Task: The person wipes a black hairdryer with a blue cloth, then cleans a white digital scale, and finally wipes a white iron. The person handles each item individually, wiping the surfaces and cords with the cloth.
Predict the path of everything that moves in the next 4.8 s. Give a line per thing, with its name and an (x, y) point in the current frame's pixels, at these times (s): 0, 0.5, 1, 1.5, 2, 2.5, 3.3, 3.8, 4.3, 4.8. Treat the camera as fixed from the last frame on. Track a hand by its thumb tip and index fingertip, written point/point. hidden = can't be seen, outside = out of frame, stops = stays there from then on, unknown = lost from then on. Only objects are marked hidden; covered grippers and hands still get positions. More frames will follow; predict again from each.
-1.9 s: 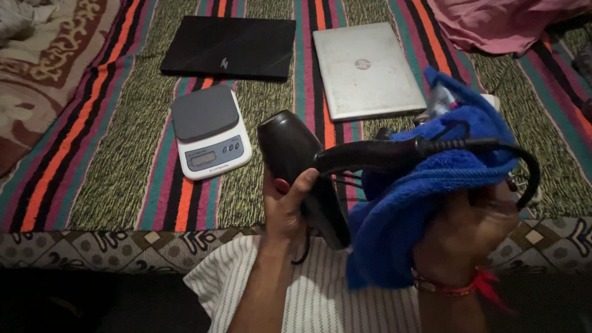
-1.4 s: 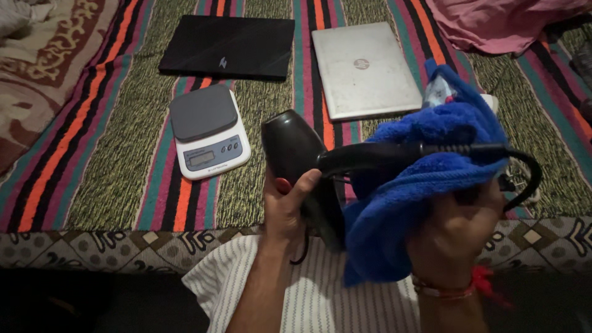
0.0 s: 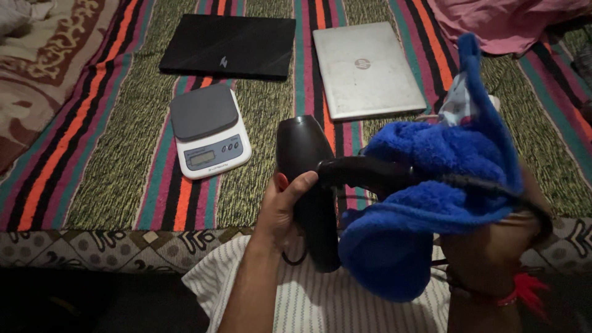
black hairdryer: (311, 180) (308, 175) (292, 164) (267, 168) (260, 163) (267, 166) (272, 175) (249, 172) (248, 170) (252, 168)
blue cloth: (430, 194) (409, 191) (352, 146) (314, 151) (285, 160) (339, 154) (329, 170) (285, 160) (296, 164) (290, 146)
left hand: (311, 175)/(309, 167) (310, 170)/(309, 159) (285, 149)/(278, 149) (255, 157)/(252, 155) (253, 158)/(251, 158) (259, 173)/(265, 152) (268, 164)/(255, 163) (255, 165)/(258, 168) (255, 163)/(256, 175) (264, 158)/(247, 170)
right hand: (462, 176)/(464, 160) (461, 156)/(453, 131) (363, 102)/(364, 77) (314, 101)/(313, 90) (285, 156)/(288, 147) (335, 151)/(338, 134) (344, 116)/(342, 109) (272, 126)/(277, 118) (263, 137)/(278, 143) (287, 95)/(312, 101)

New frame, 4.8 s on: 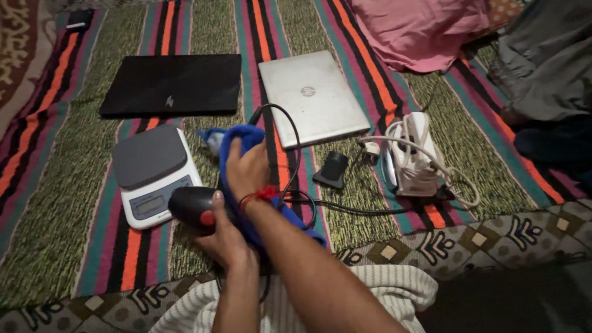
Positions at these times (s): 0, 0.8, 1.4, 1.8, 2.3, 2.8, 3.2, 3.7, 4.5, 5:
black hairdryer: (208, 207) (206, 204) (222, 213) (210, 209) (208, 198) (214, 197) (212, 199) (193, 204) (214, 203) (209, 204)
blue cloth: (245, 180) (251, 201) (286, 223) (267, 235) (267, 251) (290, 273) (302, 259) (366, 206) (361, 191) (361, 191)
left hand: (219, 196)/(205, 208) (215, 196)/(199, 209) (213, 198)/(203, 203) (184, 202)/(208, 195) (188, 191)/(212, 185) (184, 194)/(219, 180) (198, 196)/(180, 195) (172, 196)/(161, 200) (198, 188)/(187, 194) (190, 190)/(178, 197)
right hand: (236, 131)/(264, 133) (223, 188)/(245, 190) (288, 254)/(280, 227) (257, 246)/(265, 207) (245, 248)/(263, 215) (278, 245)/(284, 254) (300, 226)/(300, 237) (375, 175)/(403, 168) (317, 190)/(314, 162) (341, 172)/(337, 154)

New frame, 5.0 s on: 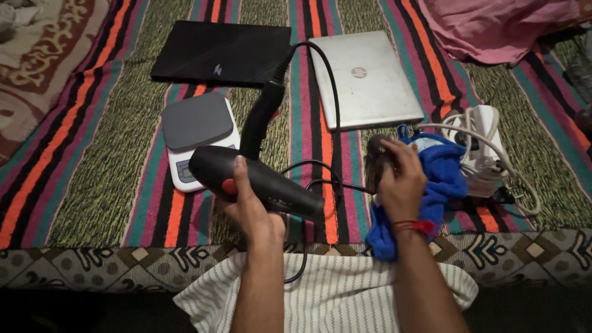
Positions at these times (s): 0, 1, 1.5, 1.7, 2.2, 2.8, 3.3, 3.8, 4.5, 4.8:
black hairdryer: (254, 180) (243, 179) (233, 174) (231, 173) (232, 173) (230, 172) (228, 170) (223, 164) (227, 166) (228, 167)
black hairdryer nozzle: (377, 155) (375, 157) (351, 157) (336, 164) (329, 171) (328, 177) (330, 177) (322, 178) stops
left hand: (241, 163)/(224, 170) (210, 168)/(226, 162) (208, 164)/(220, 155) (208, 160)/(219, 152) (211, 161)/(223, 157) (221, 160)/(212, 156) (225, 160)/(211, 162) (215, 155)/(205, 149) (225, 158)/(208, 154) (221, 157)/(210, 152)
right hand: (388, 163)/(387, 143) (397, 152)/(381, 151) (374, 157)/(371, 149) (361, 169)/(360, 154) (355, 172)/(355, 161) (351, 188)/(340, 166) (348, 188)/(341, 169) (333, 187)/(326, 165) (337, 186)/(328, 168) (336, 185)/(327, 171)

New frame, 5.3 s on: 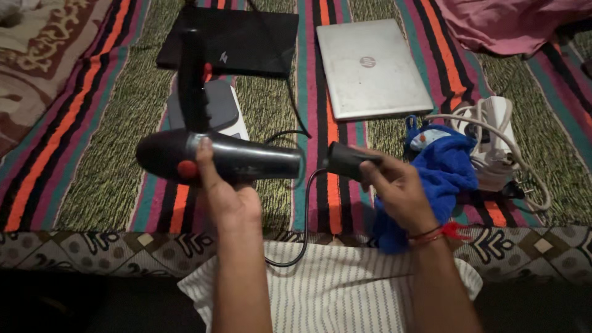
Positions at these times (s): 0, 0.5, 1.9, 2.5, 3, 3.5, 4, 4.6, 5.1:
black hairdryer: (217, 157) (231, 154) (249, 155) (248, 154) (247, 153) (248, 156) (237, 147) stops
black hairdryer nozzle: (350, 162) (338, 166) (348, 177) (349, 176) (346, 179) (341, 184) stops
left hand: (206, 146)/(206, 147) (219, 144)/(213, 137) (246, 144)/(232, 140) (247, 146)/(231, 141) (245, 146)/(235, 138) (263, 145)/(267, 142) (265, 144)/(261, 133) (269, 143)/(265, 127) (271, 140)/(266, 131)
right hand: (364, 166)/(355, 151) (350, 176)/(344, 154) (324, 192)/(329, 158) (324, 193)/(329, 159) (321, 196)/(325, 161) (317, 197)/(320, 159) (359, 155)/(350, 149) (329, 162)/(346, 168) (345, 152)/(345, 166)

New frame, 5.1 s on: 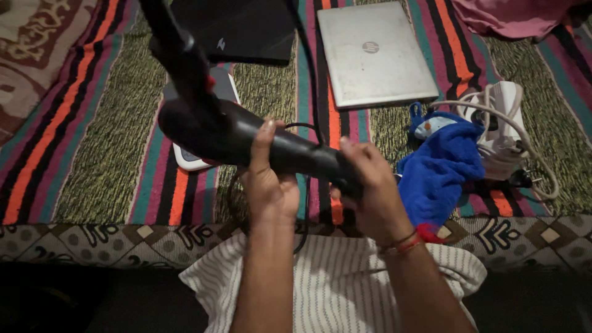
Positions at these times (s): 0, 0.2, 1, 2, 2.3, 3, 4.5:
black hairdryer: (233, 136) (227, 148) (248, 149) (247, 156) (241, 159) (265, 127) (200, 121)
black hairdryer nozzle: (344, 173) (335, 166) (340, 184) (331, 189) (322, 198) (330, 229) (279, 178)
left hand: (271, 130)/(266, 121) (253, 129)/(252, 131) (278, 137)/(271, 139) (275, 141)/(251, 141) (272, 149)/(247, 148) (299, 136)/(282, 125) (239, 119)/(205, 124)
right hand: (347, 141)/(347, 156) (317, 189)/(337, 149) (308, 190)/(322, 160) (313, 211)/(319, 169) (328, 203)/(328, 166) (327, 163)/(328, 159) (361, 86)/(337, 86)

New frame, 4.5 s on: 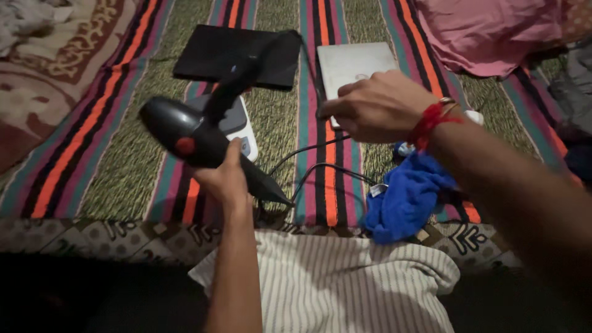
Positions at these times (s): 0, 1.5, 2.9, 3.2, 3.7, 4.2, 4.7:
black hairdryer: (204, 141) (241, 160) (230, 150) (238, 157) (238, 186) (212, 156) (188, 156)
black hairdryer nozzle: (272, 191) (250, 258) (254, 235) (230, 245) (202, 277) (239, 257) (237, 231)
left hand: (238, 139)/(207, 143) (266, 184)/(240, 163) (250, 163)/(198, 157) (256, 179)/(213, 149) (249, 221)/(235, 169) (236, 178)/(224, 162) (215, 160)/(188, 156)
right hand: (340, 116)/(322, 114) (308, 119)/(291, 121) (285, 196)/(287, 176) (296, 144)/(296, 137) (296, 137)/(295, 127) (280, 170)/(277, 170) (293, 180)/(288, 173)

